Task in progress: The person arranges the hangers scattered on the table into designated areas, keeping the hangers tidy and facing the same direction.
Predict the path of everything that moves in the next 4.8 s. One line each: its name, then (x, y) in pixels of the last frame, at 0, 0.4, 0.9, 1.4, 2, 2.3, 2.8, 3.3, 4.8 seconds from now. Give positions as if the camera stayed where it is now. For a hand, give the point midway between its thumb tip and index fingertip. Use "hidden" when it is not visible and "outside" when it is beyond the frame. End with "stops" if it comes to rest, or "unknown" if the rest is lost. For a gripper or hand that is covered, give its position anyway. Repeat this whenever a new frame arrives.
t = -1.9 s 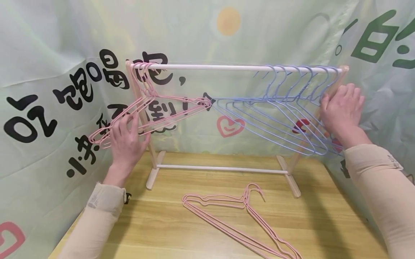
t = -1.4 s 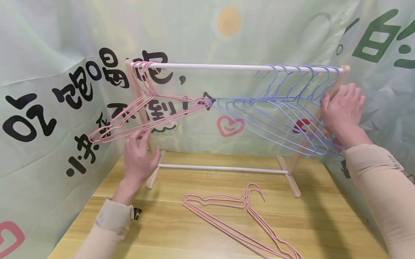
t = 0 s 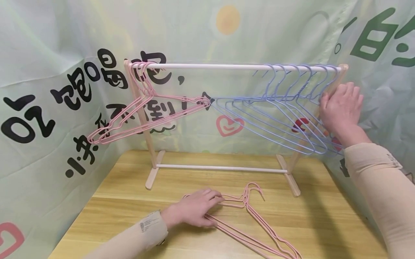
pink wire hanger: (239, 219) (239, 219) (238, 219) (238, 218) (237, 214) (237, 211) (232, 201) (219, 180) (159, 115)
left hand: (224, 213) (225, 218) (225, 218) (224, 218) (223, 214) (221, 210) (212, 199) (199, 183) (154, 123)

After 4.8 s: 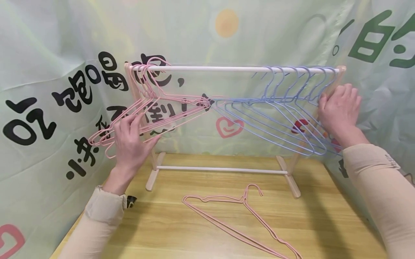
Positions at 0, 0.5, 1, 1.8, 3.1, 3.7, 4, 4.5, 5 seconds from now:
left hand: (154, 125) (151, 123) (149, 123) (151, 131) (220, 196) (225, 214) stops

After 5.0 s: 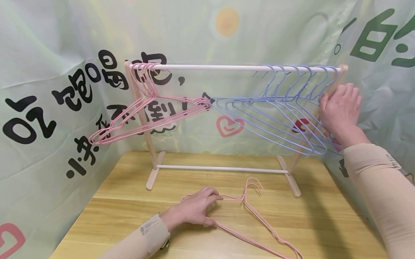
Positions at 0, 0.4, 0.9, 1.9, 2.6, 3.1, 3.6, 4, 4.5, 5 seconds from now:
pink wire hanger: (237, 217) (236, 215) (231, 204) (206, 166) (179, 125) (159, 114) stops
left hand: (224, 213) (222, 211) (215, 200) (189, 171) (166, 137) (151, 122) (150, 121) (149, 123) (147, 123) (178, 147)

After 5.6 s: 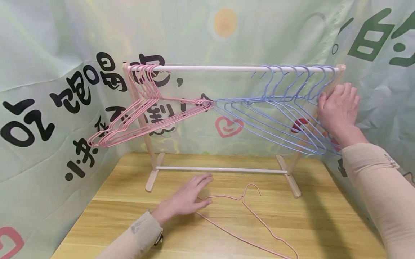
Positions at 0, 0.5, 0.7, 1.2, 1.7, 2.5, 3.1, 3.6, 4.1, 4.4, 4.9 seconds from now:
pink wire hanger: (236, 221) (236, 221) (236, 221) (236, 220) (235, 215) (231, 209) (209, 177) (186, 136) (160, 108) (159, 113) (157, 118)
left hand: (216, 190) (221, 210) (221, 210) (220, 211) (219, 210) (213, 204) (189, 180) (168, 146) (150, 119) (146, 120) (144, 125)

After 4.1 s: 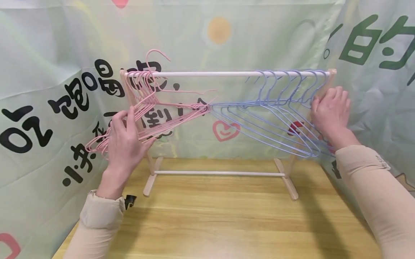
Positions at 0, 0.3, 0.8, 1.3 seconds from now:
pink wire hanger: (156, 112) (155, 118) (154, 123) (154, 123)

